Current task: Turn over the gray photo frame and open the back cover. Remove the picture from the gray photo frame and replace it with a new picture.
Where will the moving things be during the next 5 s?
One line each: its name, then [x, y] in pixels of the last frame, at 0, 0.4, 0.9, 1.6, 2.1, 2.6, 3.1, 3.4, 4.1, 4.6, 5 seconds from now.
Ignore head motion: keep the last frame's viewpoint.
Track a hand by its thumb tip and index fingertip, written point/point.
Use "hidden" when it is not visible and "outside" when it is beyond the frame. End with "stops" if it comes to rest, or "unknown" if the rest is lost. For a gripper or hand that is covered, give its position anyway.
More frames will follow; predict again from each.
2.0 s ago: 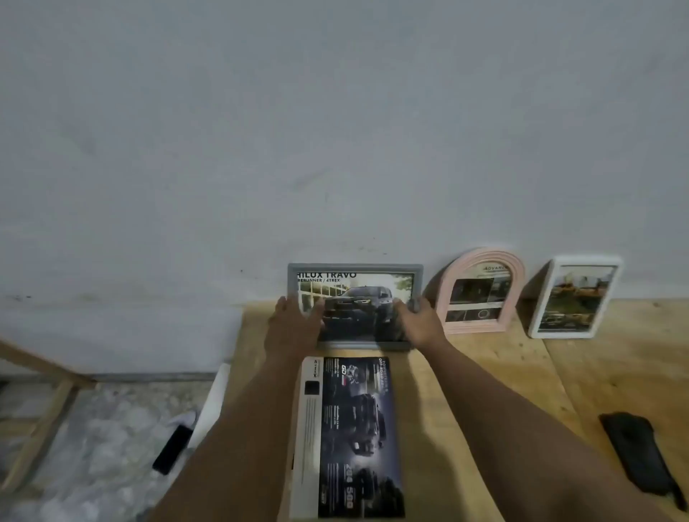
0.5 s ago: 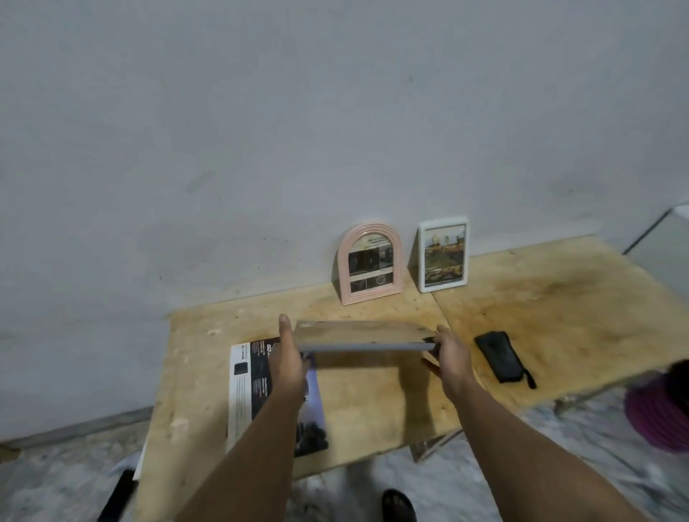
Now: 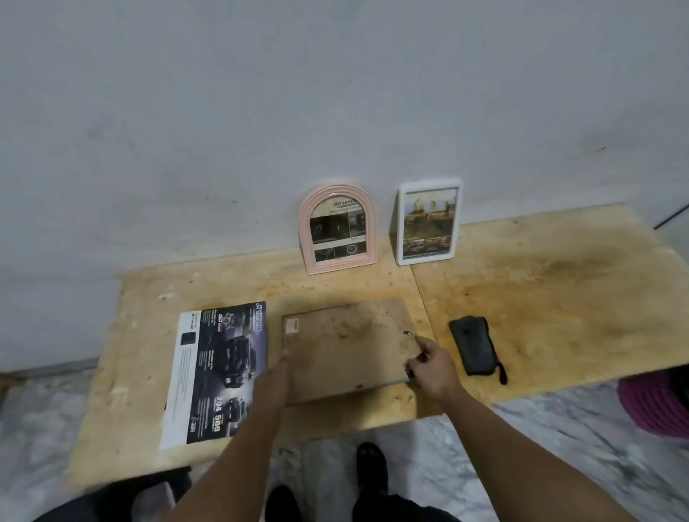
brown backing board: [348, 350] [347, 353] [347, 354] [351, 356] [370, 356] [459, 323] [501, 293] [500, 299] stops
car print with gray seat close-up: hidden hidden hidden hidden [356, 355] [356, 355] [356, 355] [356, 355] [361, 354] [360, 355] [373, 350]
left hand: [286, 355]/[285, 373] [299, 364]/[303, 382] [310, 367]/[297, 373] [315, 371]/[301, 381] [314, 376]/[304, 386] [317, 375]/[299, 386] [316, 377]/[303, 385] [317, 377]/[304, 386] [320, 383]/[310, 385] [316, 382]/[305, 382] [315, 378]/[302, 396]
right hand: [415, 362]/[412, 340] [416, 366]/[424, 363] [418, 365]/[419, 374] [415, 359]/[423, 365] [441, 367]/[435, 355] [537, 310]/[533, 305] [586, 285]/[606, 284] [464, 303]/[467, 293] [392, 362]/[414, 317] [395, 359]/[408, 321] [423, 344]/[416, 317]

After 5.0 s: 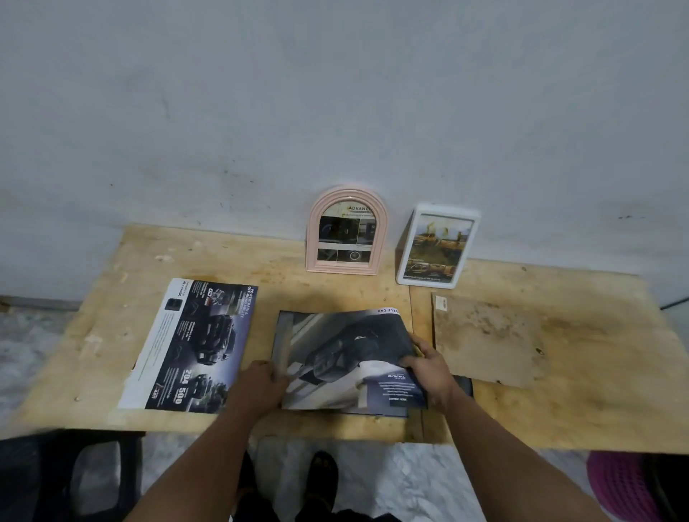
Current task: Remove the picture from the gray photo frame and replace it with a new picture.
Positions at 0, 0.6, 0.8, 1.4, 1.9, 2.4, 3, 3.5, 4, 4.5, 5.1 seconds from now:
car print with gray seat close-up: [351, 361] [301, 307] [238, 305] [109, 338] [114, 346] [118, 347] [102, 345] stops
car advert print with dashboard photo on reverse: [192, 344] [192, 344] [192, 344] [192, 344] [216, 354] [222, 345] [303, 317] [334, 369] [334, 368] [339, 365] [339, 365]
left hand: [287, 373]/[270, 388] [228, 330]/[232, 326] [161, 340]/[164, 336] [44, 398]/[26, 380] [102, 409]/[90, 379] [107, 418]/[93, 386] [241, 316]/[239, 318] [280, 356]/[278, 354] [302, 371]/[283, 346] [300, 391]/[283, 342] [296, 395]/[283, 342]
right hand: [402, 367]/[402, 338] [372, 312]/[368, 296] [314, 301]/[309, 284] [165, 287]/[164, 281] [195, 344]/[211, 288] [215, 326]/[224, 287] [294, 310]/[309, 313] [373, 363]/[388, 354] [387, 373]/[399, 344] [371, 381]/[386, 348] [376, 378]/[389, 344]

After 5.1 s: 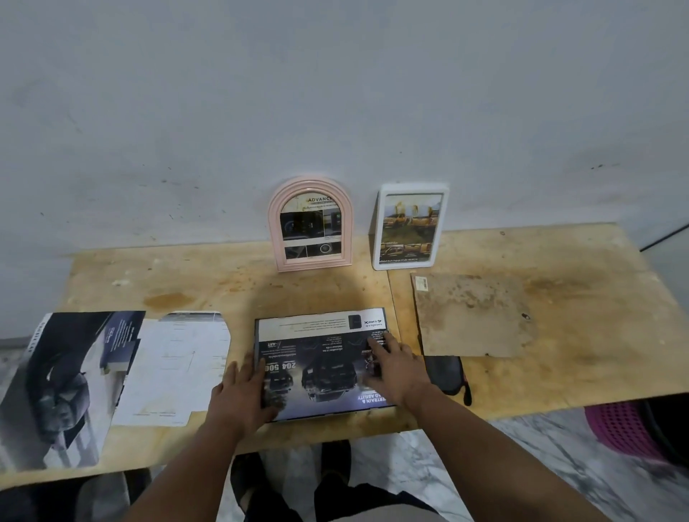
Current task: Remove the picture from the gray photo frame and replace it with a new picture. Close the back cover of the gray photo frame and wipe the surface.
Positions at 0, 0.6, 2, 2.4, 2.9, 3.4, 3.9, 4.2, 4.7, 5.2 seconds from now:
brown backing board: [473, 315] [470, 321] [385, 333] [341, 350] [328, 357] stops
left hand: [281, 406]/[260, 353] [274, 386]/[259, 370] [290, 423]/[260, 364] [279, 422]/[255, 364] [268, 402]/[254, 365] [288, 353]/[275, 318] [297, 348]/[281, 319] [292, 353]/[285, 317] [299, 352]/[284, 316] [272, 402]/[255, 367]
right hand: [361, 375]/[371, 337] [484, 337]/[509, 350] [435, 352]/[458, 326] [384, 374]/[413, 354] [361, 384]/[394, 372] [325, 361]/[340, 310] [328, 363]/[339, 310] [326, 363]/[337, 310] [337, 364]/[356, 312] [360, 382]/[368, 344]

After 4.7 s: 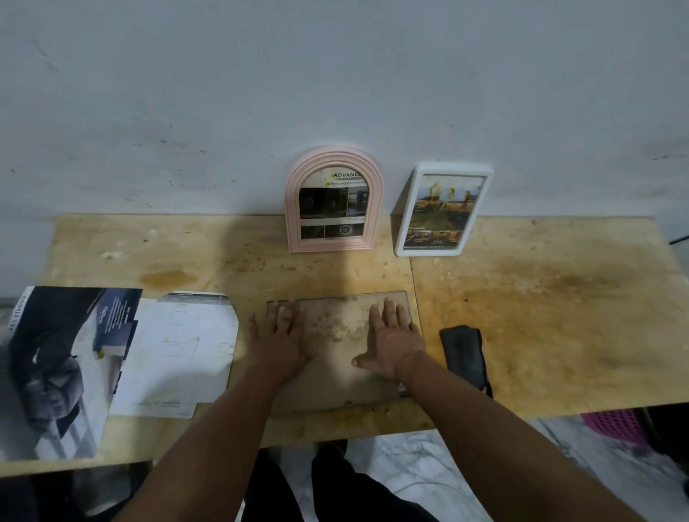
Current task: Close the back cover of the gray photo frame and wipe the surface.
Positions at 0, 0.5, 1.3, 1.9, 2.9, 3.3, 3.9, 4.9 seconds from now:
gray rectangular photo frame: [340, 352] [340, 352] [341, 353] [345, 308] [339, 351] [340, 349] [342, 346] [336, 345]
car advert print with dashboard photo on reverse: hidden hidden hidden hidden [343, 358] [345, 355] [344, 350] [336, 345]
black pouch with strap: [464, 357] [464, 357] [464, 357] [464, 357] [464, 357] [459, 360] [415, 328] [333, 376]
left hand: [314, 345]/[298, 304] [286, 401]/[266, 359] [290, 392]/[270, 361] [260, 331]/[267, 323] [285, 352]/[276, 339] [295, 381]/[281, 353] [296, 388]/[284, 356] [297, 413]/[262, 362]
right hand: [355, 361]/[376, 304] [379, 381]/[389, 339] [409, 361]/[419, 346] [448, 307]/[430, 316] [441, 327]/[435, 318] [461, 373]/[472, 365] [412, 330]/[413, 332] [339, 360]/[341, 389]

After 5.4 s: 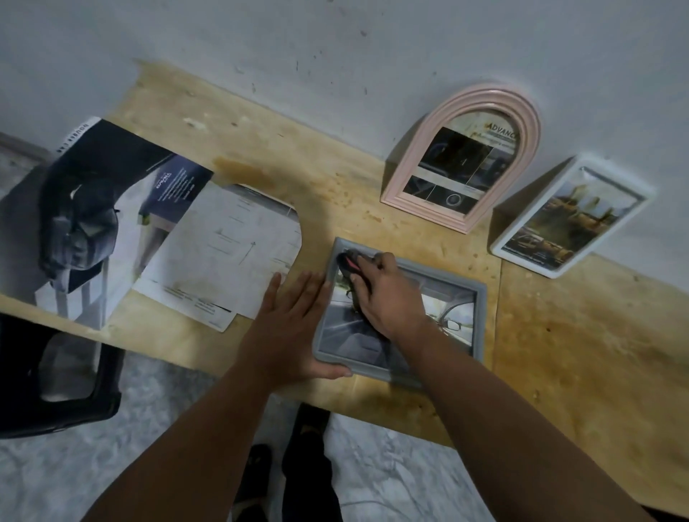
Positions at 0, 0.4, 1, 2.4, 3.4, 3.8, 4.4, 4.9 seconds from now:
black pouch with strap: [355, 278] [348, 292] [376, 276] [359, 343] [402, 297] [385, 320] [408, 300] [412, 340]
right hand: [355, 274]/[359, 256] [350, 292]/[345, 278] [378, 268]/[374, 264] [361, 351]/[348, 334] [401, 288]/[393, 279] [385, 326]/[378, 304] [407, 301]/[403, 287] [413, 327]/[395, 315]

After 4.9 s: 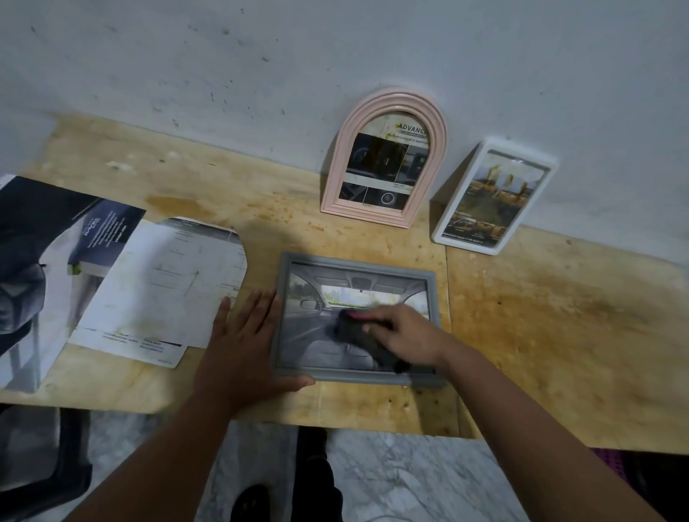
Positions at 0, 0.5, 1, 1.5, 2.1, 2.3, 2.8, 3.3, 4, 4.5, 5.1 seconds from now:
black pouch with strap: [364, 336] [351, 340] [371, 296] [378, 341] [374, 339] [385, 349] [404, 331] [396, 286] [370, 334] [388, 322] [389, 314]
right hand: [367, 324]/[349, 316] [361, 349]/[350, 333] [380, 304]/[376, 292] [389, 331]/[370, 322] [384, 345]/[372, 334] [392, 336]/[375, 329] [403, 345]/[390, 326] [394, 292]/[400, 279] [374, 344]/[371, 327] [397, 328]/[392, 315] [393, 322]/[391, 309]

